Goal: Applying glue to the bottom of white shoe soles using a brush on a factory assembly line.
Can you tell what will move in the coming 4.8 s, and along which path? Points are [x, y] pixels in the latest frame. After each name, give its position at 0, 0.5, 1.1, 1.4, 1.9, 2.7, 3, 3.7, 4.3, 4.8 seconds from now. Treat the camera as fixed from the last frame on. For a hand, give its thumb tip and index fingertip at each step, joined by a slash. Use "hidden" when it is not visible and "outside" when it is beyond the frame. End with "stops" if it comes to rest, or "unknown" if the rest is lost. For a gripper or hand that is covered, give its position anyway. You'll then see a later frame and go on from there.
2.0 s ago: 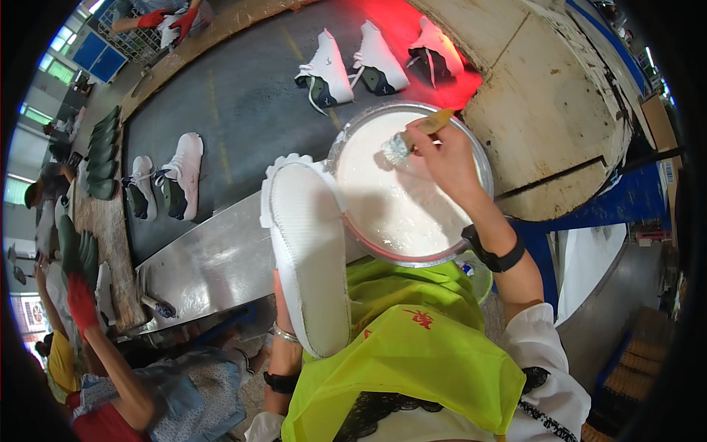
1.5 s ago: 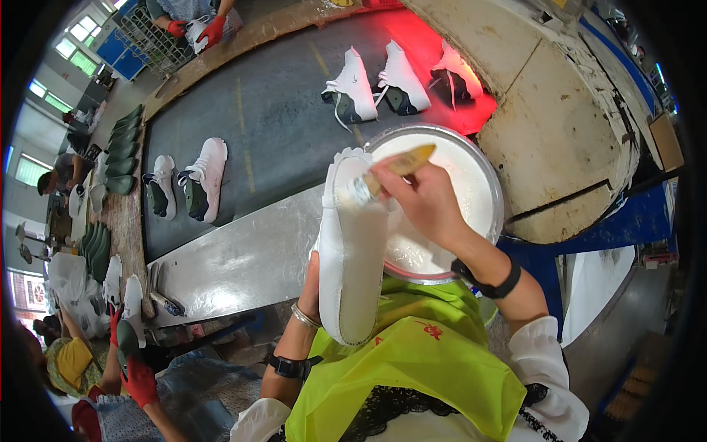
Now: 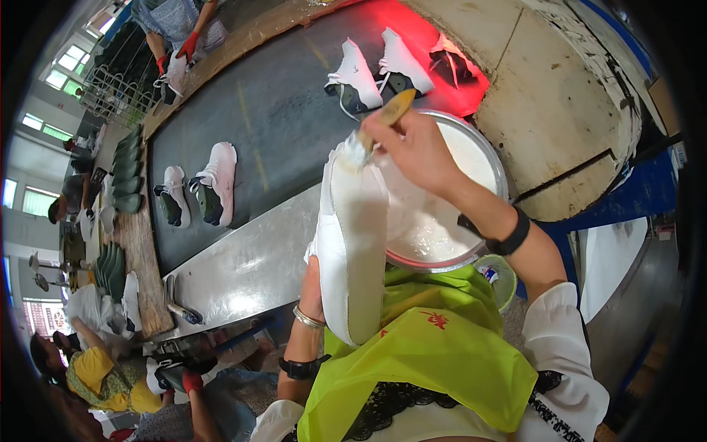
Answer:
wooden-handled glue brush: [376, 127] [364, 136] [362, 140] [361, 98] [358, 157] [396, 159] [425, 130] [441, 141] [436, 156] [413, 150]
white and green sneaker: [352, 243] [352, 241] [353, 238] [352, 240] [329, 242] [296, 158] [302, 89] [319, 88] stops
white and green sneaker: [217, 183] [217, 183] [217, 183] [217, 183] [217, 183] [217, 183] [217, 183] [199, 155] [204, 170] [331, 248]
left hand: [317, 246]/[341, 239] [315, 248]/[339, 244] [316, 244]/[341, 245] [311, 243]/[341, 232] [296, 246]/[323, 232] [266, 173]/[297, 164] [286, 94]/[296, 110] [246, 167]/[218, 176] [234, 168]/[229, 184] [301, 275]/[321, 260]
right hand: [370, 135]/[369, 141] [359, 144]/[367, 151] [356, 142]/[372, 149] [357, 103]/[357, 110] [358, 165]/[354, 155] [392, 158]/[386, 159] [424, 132]/[418, 131] [448, 133]/[441, 133] [444, 146]/[436, 148] [409, 148]/[418, 151]

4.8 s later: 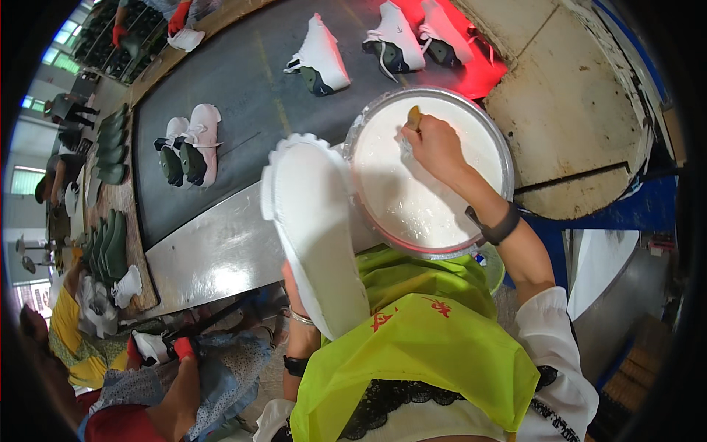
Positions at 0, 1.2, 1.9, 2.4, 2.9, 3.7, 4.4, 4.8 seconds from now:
wooden-handled glue brush: [410, 130] [352, 132] [323, 143] [331, 128] [338, 129] [356, 153] [302, 201] [408, 121]
white and green sneaker: [315, 234] [322, 224] [324, 228] [313, 235] [285, 244] [268, 245] [264, 205] [286, 86]
left hand: [283, 259]/[304, 243] [284, 239]/[319, 223] [285, 241]/[312, 229] [275, 246]/[304, 232] [270, 258]/[290, 244] [273, 271]/[293, 257] [236, 216]/[263, 197] [264, 83]/[282, 87]
right hand: [406, 127]/[415, 132] [352, 150]/[350, 143] [310, 135]/[324, 147] [322, 136]/[323, 142] [344, 120]/[330, 131] [359, 149]/[340, 155] [299, 198]/[294, 191] [407, 122]/[400, 119]

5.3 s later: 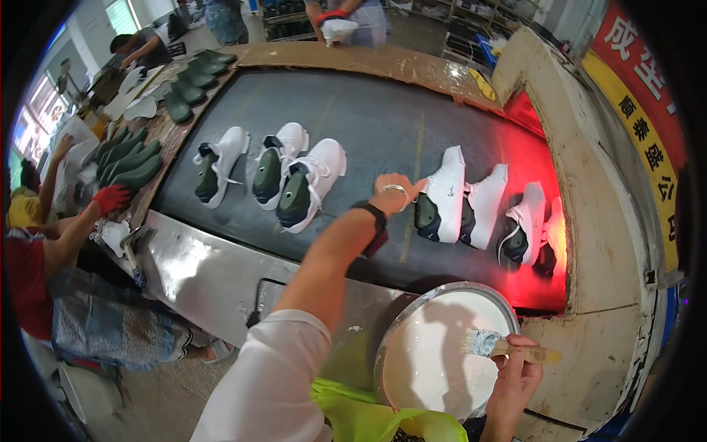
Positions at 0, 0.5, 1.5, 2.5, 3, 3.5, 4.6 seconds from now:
wooden-handled glue brush: [510, 349] [506, 358] [475, 328] [473, 324] [475, 346] [470, 325] [436, 332]
white and green sneaker: [310, 183] [317, 174] [300, 372] [379, 371] [362, 362] [372, 372] [350, 360]
left hand: [422, 176]/[402, 189] [335, 174]/[303, 149] [309, 347]/[330, 348] [354, 345]/[364, 347] [350, 344]/[371, 346] [352, 350]/[371, 351] [329, 339]/[351, 343]
right hand: [522, 348]/[517, 340] [517, 357]/[509, 349] [466, 327]/[466, 324] [476, 326]/[464, 318] [465, 354]/[462, 347] [462, 330]/[456, 324] [432, 347]/[425, 331]

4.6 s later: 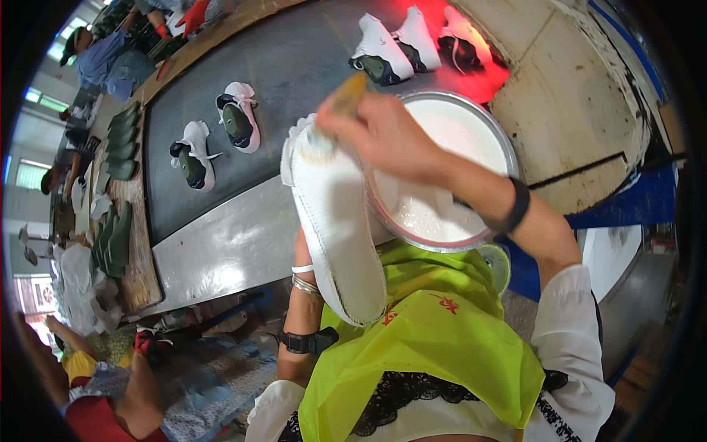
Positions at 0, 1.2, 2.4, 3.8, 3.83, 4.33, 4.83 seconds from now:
wooden-handled glue brush: [334, 116] [397, 149] [476, 110] [434, 134] [427, 135] [470, 130] [469, 160]
white and green sneaker: [335, 221] [300, 236] [355, 63] stops
white and green sneaker: [239, 116] [239, 116] [239, 116] [335, 220] [331, 227] [401, 216] [412, 215]
left hand: [310, 217]/[333, 211] [298, 218]/[326, 210] [278, 89]/[244, 83] [299, 260]/[328, 244] [302, 247]/[331, 232] [341, 226]/[367, 214] [346, 222]/[372, 209]
right hand: [332, 125]/[331, 126] [394, 137]/[380, 146] [487, 102]/[476, 103] [430, 138]/[435, 138] [428, 138]/[434, 140] [471, 123]/[463, 125] [465, 155]/[457, 158]

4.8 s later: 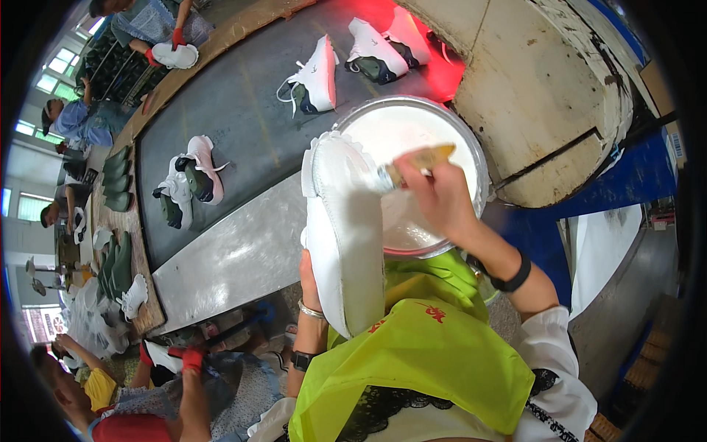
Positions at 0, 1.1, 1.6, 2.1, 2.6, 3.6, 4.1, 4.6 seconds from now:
wooden-handled glue brush: [409, 167] [356, 94] [379, 127] [355, 119] [342, 115] [302, 209] [345, 148] [420, 141]
white and green sneaker: [344, 234] [338, 232] [306, 239] [301, 243] [295, 241] [302, 237] [261, 166] [314, 85]
left hand: [302, 243]/[331, 226] [299, 243]/[324, 228] [273, 246]/[297, 229] [267, 262]/[283, 251] [262, 255]/[289, 236] [265, 251]/[292, 235] [227, 170]/[255, 155] [299, 80]/[297, 97]
right hand: [401, 164]/[398, 167] [346, 90]/[353, 100] [380, 125]/[371, 132] [365, 112]/[356, 126] [348, 107]/[341, 121] [289, 211]/[292, 198] [344, 140]/[342, 149] [425, 130]/[420, 134]

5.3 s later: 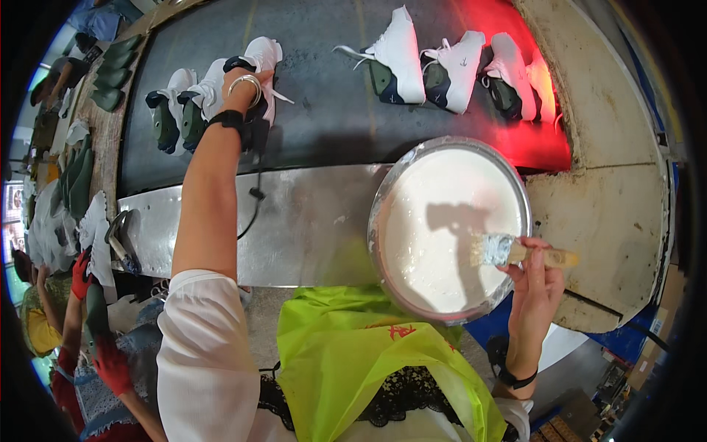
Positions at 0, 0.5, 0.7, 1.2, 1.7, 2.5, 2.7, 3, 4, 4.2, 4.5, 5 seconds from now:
wooden-handled glue brush: [524, 253] [525, 297] [530, 325] [483, 231] [495, 207] [492, 234] [460, 296] [470, 264] [510, 197] [509, 208] [509, 226] [465, 255]
white and green sneaker: [256, 77] [312, 211] [307, 234] [226, 192] [349, 277] [381, 274] [376, 279] [383, 282] [392, 285] [391, 283] [381, 274] hidden
left hand: [269, 73]/[244, 86] [279, 235]/[243, 194] [274, 246]/[260, 210] [197, 214]/[197, 192] [291, 283]/[326, 267] [332, 258]/[362, 252] [331, 258]/[364, 250] [326, 259]/[365, 256] [354, 284]/[351, 259] [351, 284]/[351, 260] [327, 264]/[344, 250] unknown
right hand: [542, 251]/[527, 239] [543, 295]/[529, 280] [545, 325]/[532, 310] [488, 229]/[483, 221] [495, 205]/[487, 197] [488, 234]/[481, 225] [459, 292]/[461, 280] [458, 265]/[466, 251] [507, 202]/[505, 205] [506, 218]/[500, 213] [506, 229]/[500, 218] [486, 242]/[463, 241]

